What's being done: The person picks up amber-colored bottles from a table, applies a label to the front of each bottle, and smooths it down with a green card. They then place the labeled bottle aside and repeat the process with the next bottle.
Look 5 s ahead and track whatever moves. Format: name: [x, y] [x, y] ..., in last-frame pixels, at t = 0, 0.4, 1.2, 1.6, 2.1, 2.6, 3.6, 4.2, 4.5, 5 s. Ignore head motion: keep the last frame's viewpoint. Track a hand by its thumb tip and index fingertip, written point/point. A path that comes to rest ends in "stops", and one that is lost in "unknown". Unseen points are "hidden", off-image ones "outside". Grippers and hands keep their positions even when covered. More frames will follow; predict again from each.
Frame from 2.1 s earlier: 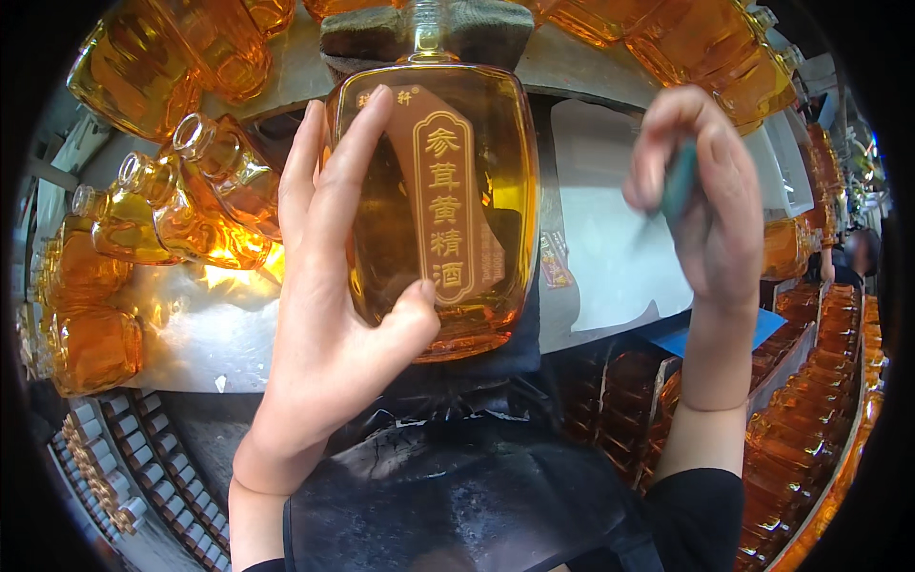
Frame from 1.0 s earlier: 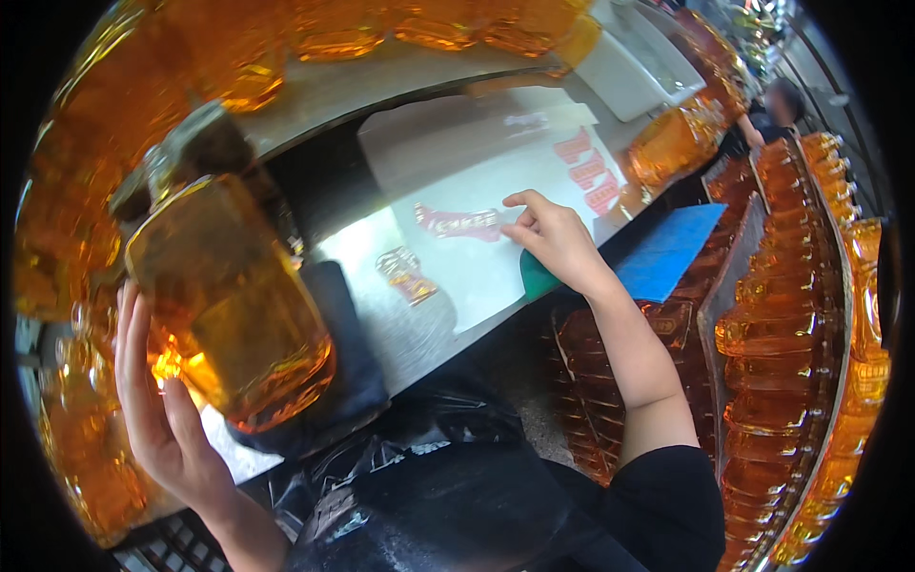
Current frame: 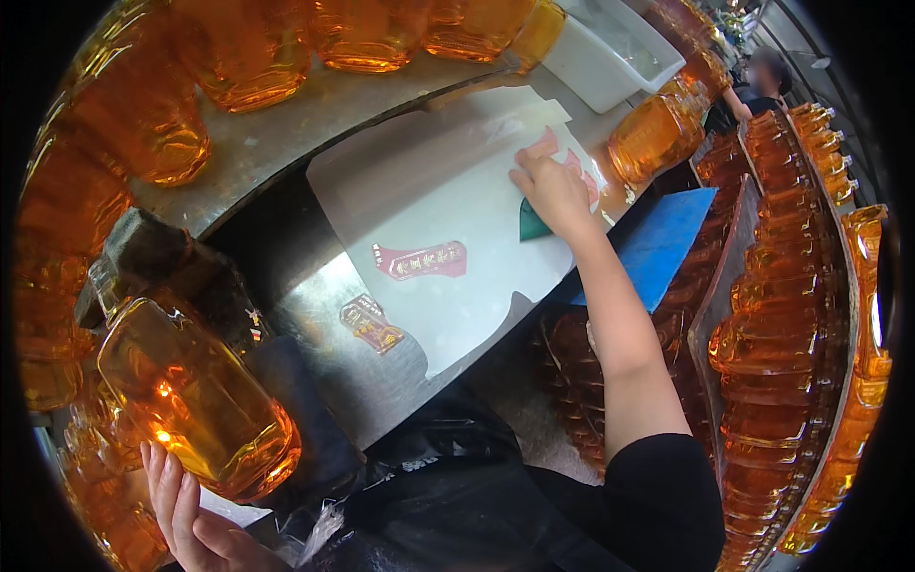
green squeegee card: [533, 222] [554, 362] [415, 412] [267, 444] [280, 449] [285, 436] [214, 327] [237, 524] [214, 495] [114, 340]
amber glass bottle: [197, 396] [196, 393] [181, 405] [184, 395] [186, 398] [200, 387] [170, 417] [174, 406] [174, 406] [213, 405]
pink decal label with gold lettering: [583, 186] [503, 257] [147, 423] [155, 417] [154, 418] [165, 406] [156, 426] [156, 426] [156, 426] [183, 432]
left hand: [190, 515]/[172, 458] [164, 474]/[145, 409] [283, 486]/[146, 410] [225, 430]/[142, 351] [222, 441]/[131, 348] [234, 438]/[136, 345] [190, 511]/[118, 399] [155, 507]/[134, 420] [146, 499]/[122, 428] [107, 388]/[98, 343]
right hand: [514, 183]/[518, 165] [526, 328]/[520, 272] [247, 435]/[205, 425] [246, 427]/[156, 344] [247, 438]/[157, 341] [254, 426]/[169, 322] [253, 350]/[224, 359] [165, 369]/[131, 361] [166, 385]/[142, 358] [158, 367]/[127, 371]

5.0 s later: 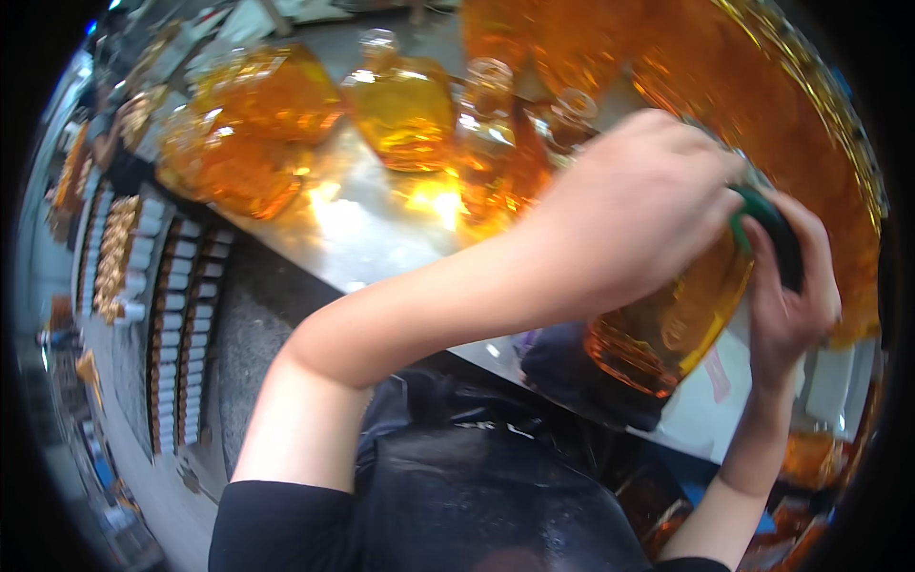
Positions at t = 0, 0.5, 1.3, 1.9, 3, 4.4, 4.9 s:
green squeegee card: [765, 229] [764, 406] [733, 329] [760, 447] hidden [720, 387] [720, 386]
amber glass bottle: [672, 300] [638, 378] [261, 194] stops
amber glass bottle: [400, 112] [400, 112] [400, 112] [406, 125] [647, 268] [665, 276] [659, 275]
pink decal label with gold lettering: hidden hidden hidden hidden [713, 423] [687, 268] [686, 271]
left hand: [715, 205]/[711, 171] [672, 334]/[645, 291] [295, 160]/[245, 124] [396, 140]/[365, 123] [635, 196]/[620, 107] [653, 317]/[700, 189] [653, 330]/[689, 201]
right hand: [731, 260]/[735, 234] [765, 413]/[782, 394] [741, 346]/[759, 330] [771, 447]/[777, 436] [685, 464]/[716, 437] [674, 340]/[715, 232] [673, 344]/[712, 235]

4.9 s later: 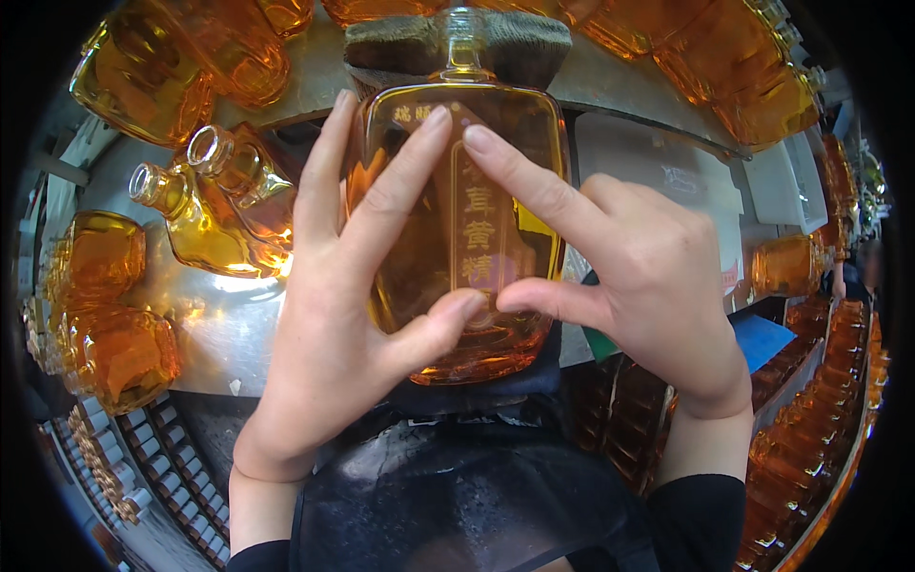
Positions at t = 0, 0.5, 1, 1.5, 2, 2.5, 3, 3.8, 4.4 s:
green squeegee card: [600, 340] [615, 329] [599, 333] [597, 336] [712, 106] [507, 352] [481, 129] [546, 212] [457, 301]
amber glass bottle: [457, 229] [454, 233] [455, 233] [464, 230] [471, 233] [468, 225] [443, 240] [452, 235] [489, 237]
pink decal label with gold lettering: [476, 217] [473, 223] [476, 222] [475, 224] [482, 225] [485, 218] [485, 218] [485, 218] [505, 192]
left hand: [475, 307]/[430, 128] [434, 276]/[391, 117] [460, 288]/[433, 123] [474, 295]/[449, 126] [478, 298]/[411, 100] [413, 299]/[342, 128] [372, 357]/[335, 156] [218, 210]/[266, 108] [475, 33]/[449, 22]
right hand: [510, 311]/[492, 148] [529, 284]/[508, 127] [516, 306]/[488, 146] [515, 310]/[496, 149] [734, 41]/[654, 23] [550, 350]/[512, 364] [556, 164]/[526, 146] [594, 277]/[563, 279] [520, 326]/[485, 333]

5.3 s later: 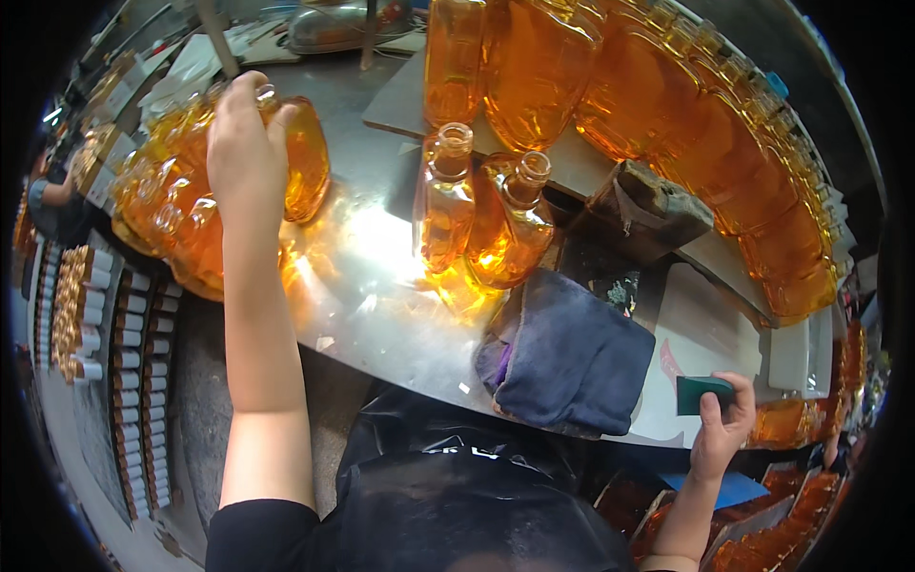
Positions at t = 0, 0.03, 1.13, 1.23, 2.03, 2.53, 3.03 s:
green squeegee card: [702, 395] [698, 400] [659, 481] [668, 483] [714, 481] [737, 435] [701, 443]
amber glass bottle: [445, 207] [445, 207] [631, 320] [628, 306] stops
pink decal label with gold lettering: hidden hidden [694, 418] [694, 418] [721, 412] [761, 378] [706, 395]
left hand: [292, 103]/[263, 80] [320, 114]/[277, 77] [633, 263]/[620, 252] [642, 250]/[627, 239] [580, 400]/[601, 301] [422, 276]/[427, 222] [520, 180]/[508, 153]
right hand: [702, 395]/[714, 379] [701, 396]/[712, 379] [672, 449]/[685, 425] [668, 453]/[691, 426] [737, 425]/[727, 426] [761, 397]/[764, 386] [721, 404]/[723, 399]

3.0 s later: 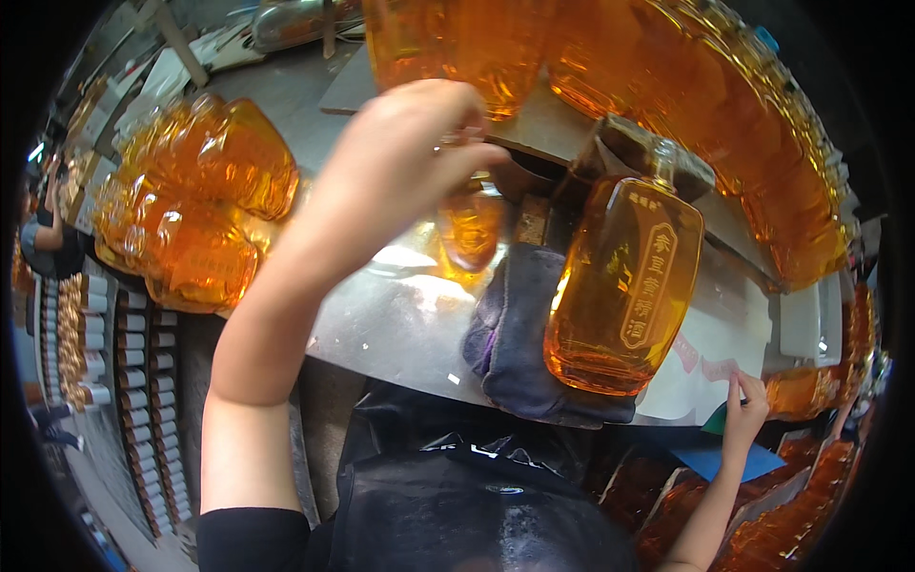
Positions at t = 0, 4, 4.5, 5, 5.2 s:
green squeegee card: [716, 420] [752, 367] stops
amber glass bottle: [469, 214] [403, 245] [415, 255] [409, 331] [528, 314]
pink decal label with gold lettering: [719, 369] [766, 310] [760, 298] [751, 283] [747, 276]
left hand: [485, 153]/[468, 124] [384, 285]/[306, 174] [442, 275]/[400, 236] [449, 359]/[358, 207] [541, 295]/[500, 210]
right hand: [736, 379]/[737, 373] [778, 318]/[773, 309] unknown

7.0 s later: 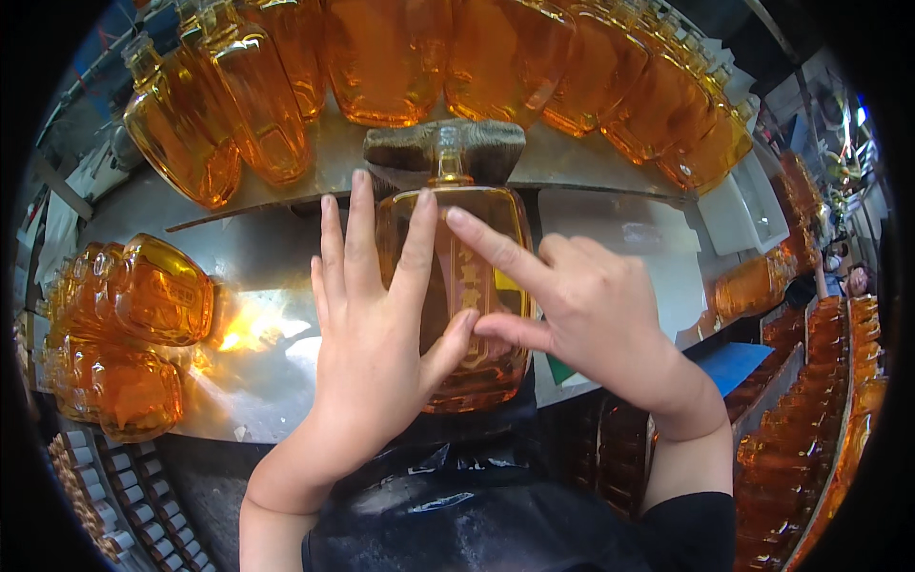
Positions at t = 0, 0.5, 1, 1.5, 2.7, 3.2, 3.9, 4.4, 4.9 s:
green squeegee card: [560, 366] [539, 447] [549, 378] [575, 355] [568, 381] [554, 369] [551, 360] [552, 363] [571, 367]
amber glass bottle: [457, 297] [437, 283] [449, 295] stops
pink decal label with gold lettering: [469, 286] [441, 274] [462, 283] [459, 282] [458, 282] [466, 281] stops
left hand: [453, 317]/[430, 196] [435, 383]/[371, 256] [431, 318]/[443, 197] [449, 413]/[357, 246] [435, 407]/[360, 258] [467, 347]/[442, 215] [442, 334]/[421, 205] [449, 332]/[411, 207] [403, 319]/[385, 225]
right hand: [490, 326]/[463, 219] [502, 378]/[509, 315] [476, 335]/[468, 219] [520, 297]/[531, 211] [547, 297]/[521, 252] [486, 353]/[480, 226] [487, 340]/[473, 223] [488, 343]/[470, 226] [523, 308]/[538, 206]

